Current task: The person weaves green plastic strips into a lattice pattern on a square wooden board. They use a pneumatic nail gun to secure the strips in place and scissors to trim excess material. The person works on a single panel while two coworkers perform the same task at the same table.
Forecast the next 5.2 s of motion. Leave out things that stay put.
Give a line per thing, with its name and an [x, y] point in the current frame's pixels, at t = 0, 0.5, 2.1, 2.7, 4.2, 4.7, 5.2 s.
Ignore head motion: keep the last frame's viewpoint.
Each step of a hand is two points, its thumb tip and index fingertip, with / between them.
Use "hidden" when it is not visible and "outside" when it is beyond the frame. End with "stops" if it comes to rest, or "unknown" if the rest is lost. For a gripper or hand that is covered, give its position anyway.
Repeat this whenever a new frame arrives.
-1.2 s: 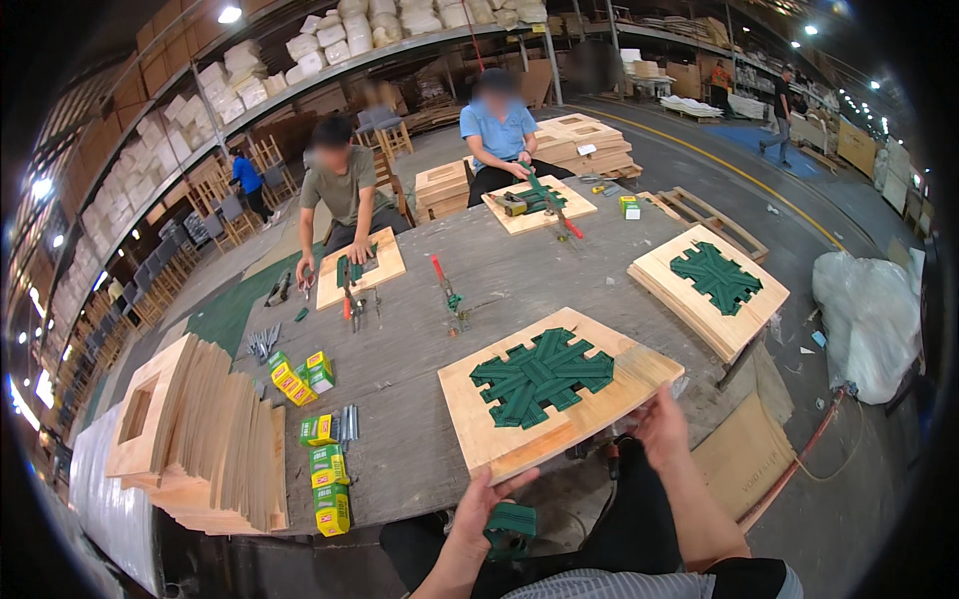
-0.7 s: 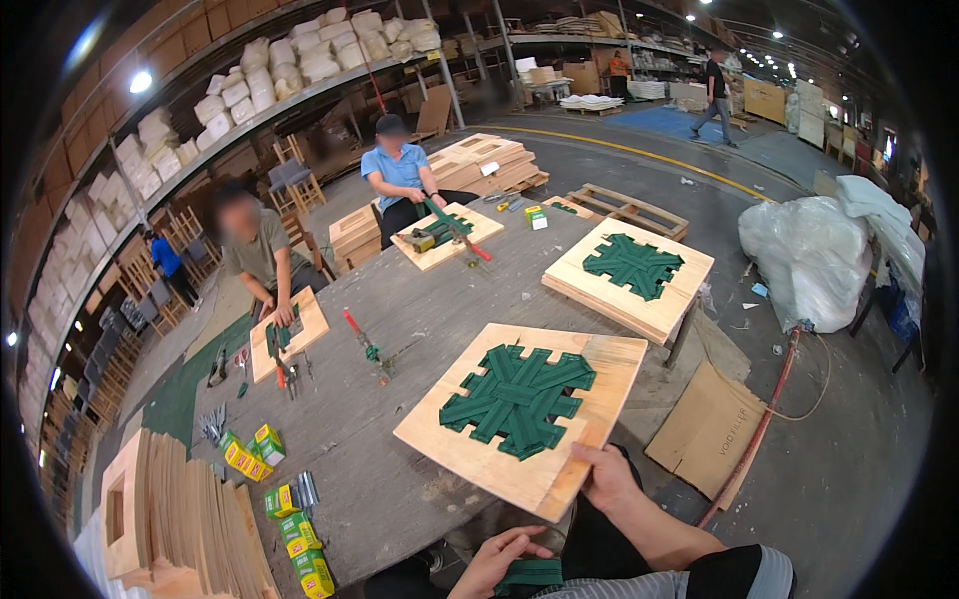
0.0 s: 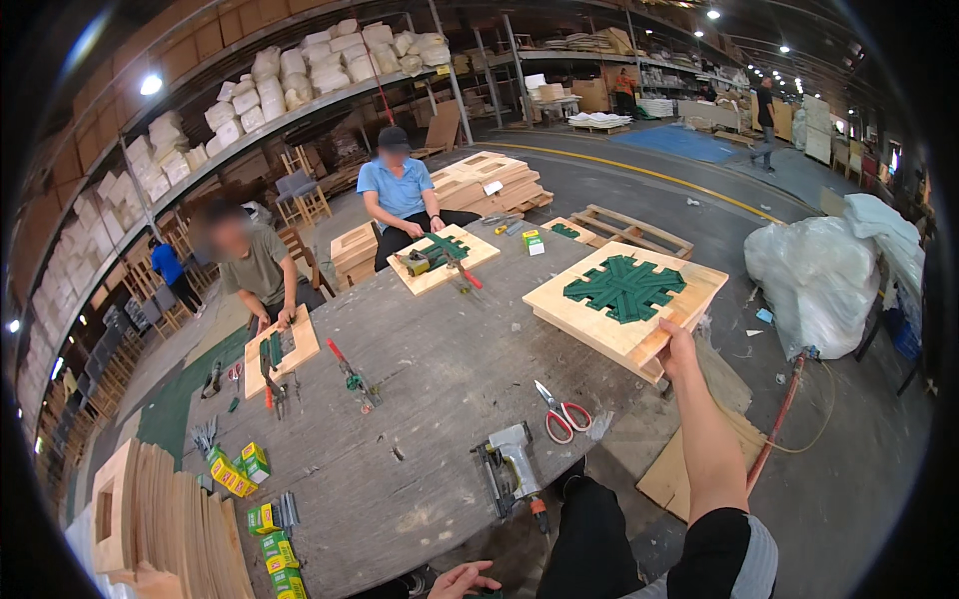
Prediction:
square plywood frame with cutout: [109, 509] [109, 509] [109, 515] [110, 504] [238, 528] [375, 477] [430, 470]
green webbing strip: [482, 592] [495, 585] [432, 541] [416, 546] [424, 557] [483, 593] hidden
left hand: [475, 568]/[492, 563] [480, 566]/[494, 563] [145, 526]/[125, 520] [154, 574]/[120, 535] outside/[257, 579] [529, 569]/[473, 530] [498, 584]/[495, 567]
right hand: [662, 316]/[659, 309] [689, 313]/[700, 305] [420, 541]/[417, 529] [412, 549]/[409, 545] [406, 554]/[403, 556] [482, 522]/[473, 499] [520, 513]/[521, 483]

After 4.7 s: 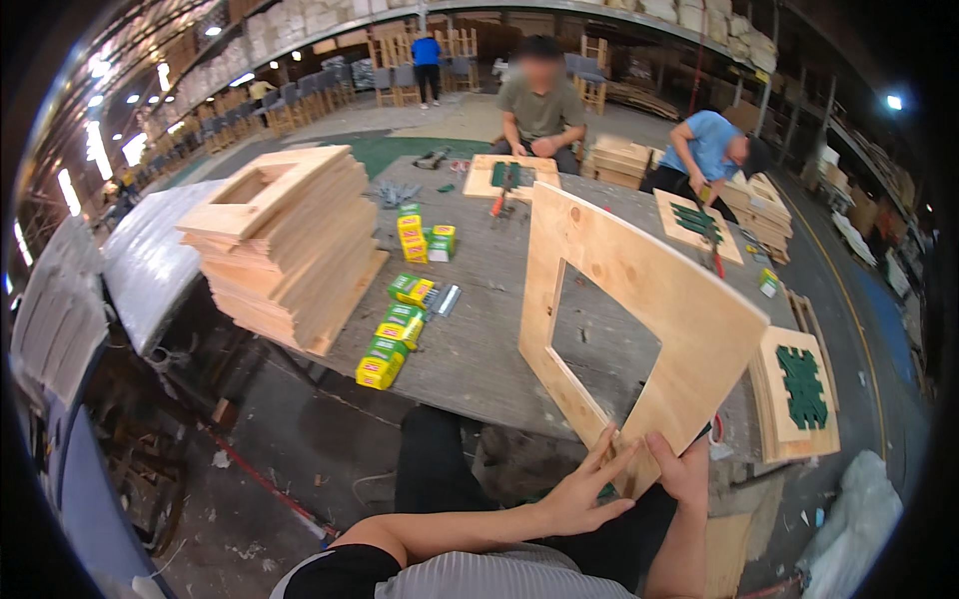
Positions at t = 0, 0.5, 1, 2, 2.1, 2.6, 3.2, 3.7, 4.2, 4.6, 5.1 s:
square plywood frame with cutout: [617, 337] [632, 368] [622, 397] [544, 380] [537, 387] [519, 387] [516, 382] [604, 356] [605, 425] [561, 383] [580, 378]
green webbing strip: [607, 493] hidden hidden [582, 456] [575, 462] [663, 463] [669, 469] [616, 441] [651, 467] [667, 479] [609, 503]
silver pneumatic nail gun: [651, 414] [651, 414] [651, 414] [651, 414] [651, 414] [651, 414] [690, 406] [714, 381] stops
left hand: [629, 502]/[630, 438] [562, 496]/[565, 481] [532, 460]/[547, 465] [399, 363]/[442, 373] [411, 392]/[434, 395] [420, 402]/[429, 394] [408, 397]/[416, 386] [568, 395]/[573, 361] [485, 440]/[490, 456] [464, 433]/[437, 393] [490, 456]/[470, 408]
right hand: [649, 436]/[654, 414] [653, 455]/[668, 434] [629, 481]/[645, 461] [532, 472]/[520, 441] [520, 479]/[511, 453] [673, 425]/[686, 424] [693, 410]/[712, 409] [645, 457]/[623, 398] [673, 484]/[674, 468] [676, 453]/[682, 445] [630, 475]/[652, 461]

